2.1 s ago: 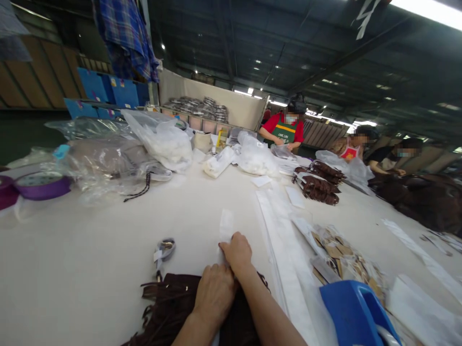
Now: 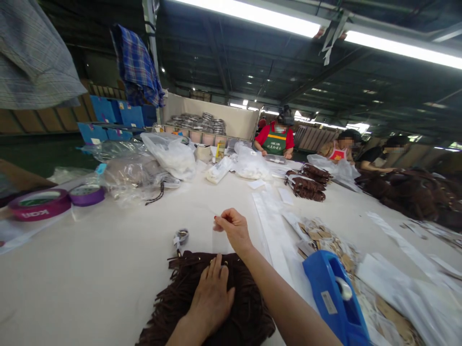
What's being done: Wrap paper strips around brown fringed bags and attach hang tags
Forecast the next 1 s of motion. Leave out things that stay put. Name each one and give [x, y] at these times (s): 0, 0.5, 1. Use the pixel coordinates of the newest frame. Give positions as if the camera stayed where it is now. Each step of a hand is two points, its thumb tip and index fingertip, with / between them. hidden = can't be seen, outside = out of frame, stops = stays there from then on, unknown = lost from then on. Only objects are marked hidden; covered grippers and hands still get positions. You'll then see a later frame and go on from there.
white paper strip: [219, 237] [229, 245] [222, 290]
left hand: [227, 288]/[226, 269] [231, 287]/[229, 267] [219, 301]/[227, 282]
right hand: [216, 217]/[223, 222] [219, 258]/[222, 233] outside/[222, 332]

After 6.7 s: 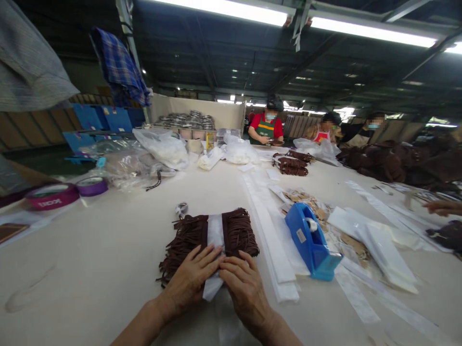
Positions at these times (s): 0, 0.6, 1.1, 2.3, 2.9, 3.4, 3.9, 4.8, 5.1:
brown fringed bag: [209, 247] [211, 247] [209, 250] [206, 248] [208, 231] [209, 246] stops
white paper strip: [215, 245] [216, 249] [217, 242] [216, 240] [215, 231] [215, 233] [215, 243] [218, 256] [218, 255]
left hand: [198, 279]/[225, 258] [200, 276]/[226, 257] [200, 282]/[228, 261] [210, 272]/[227, 262] unknown
right hand: [228, 276]/[217, 275] [227, 296]/[217, 296] [232, 224]/[222, 213] [225, 217]/[218, 215] [217, 220]/[215, 219] [219, 245]/[211, 240] [228, 281]/[218, 274] [258, 330]/[237, 305] [243, 324]/[227, 321]

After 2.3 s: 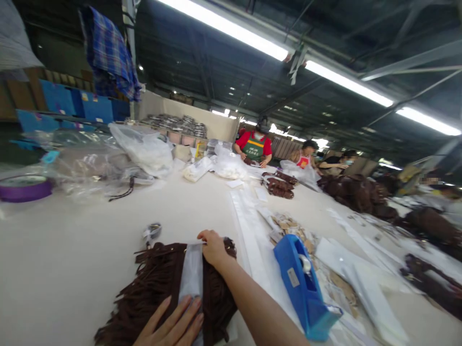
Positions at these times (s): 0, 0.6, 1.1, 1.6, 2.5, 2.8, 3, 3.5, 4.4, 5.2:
brown fringed bag: [177, 293] [183, 264] [182, 297] [182, 299] [187, 300] [187, 298] [188, 300] [194, 301] [190, 299] [191, 296]
white paper strip: [192, 281] [192, 263] [193, 274] [191, 294] [193, 312] [193, 312] [195, 314] [198, 307] [197, 292] [198, 282]
right hand: [207, 245]/[199, 241] [197, 248]/[195, 247] [197, 295]/[185, 287] outside outside outside outside outside [200, 300]/[198, 311] [194, 300]/[197, 300]

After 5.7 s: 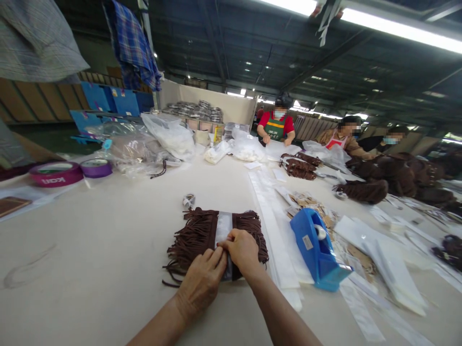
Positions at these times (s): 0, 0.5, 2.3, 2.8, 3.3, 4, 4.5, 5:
piece of clear tape: hidden hidden [344, 286] [340, 298] [232, 243] [223, 240] [225, 236] [225, 234]
right hand: [222, 241]/[227, 243] [220, 240]/[226, 243] [351, 294]/[344, 296] [348, 304]/[348, 313] [237, 241]/[240, 247] [223, 240]/[226, 240] [229, 236]/[225, 231] [228, 235]/[228, 230]

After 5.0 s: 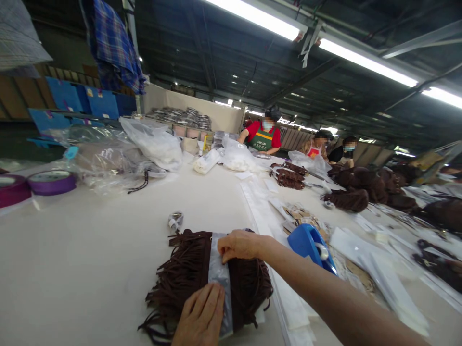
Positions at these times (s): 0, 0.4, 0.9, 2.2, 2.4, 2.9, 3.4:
brown fringed bag: [212, 284] [211, 283] [212, 282] outside outside [216, 325] [217, 344]
white paper strip: [219, 274] [219, 273] [217, 267] [225, 342] [227, 312] [222, 306] outside
left hand: [216, 313]/[225, 295] [217, 316]/[225, 295] [214, 317]/[225, 299] outside outside/[239, 326] outside/[239, 328] outside/[212, 325]
right hand: [224, 265]/[223, 258] [231, 257]/[228, 257] [228, 286]/[217, 282] outside [242, 310]/[228, 288] [213, 301]/[214, 273] [219, 318]/[216, 287]

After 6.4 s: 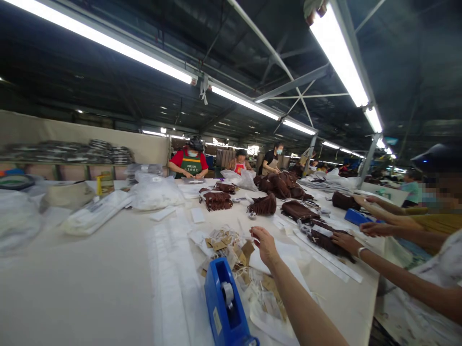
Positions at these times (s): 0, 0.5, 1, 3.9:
right hand: [254, 228]/[253, 230] [264, 224]/[264, 226] unknown

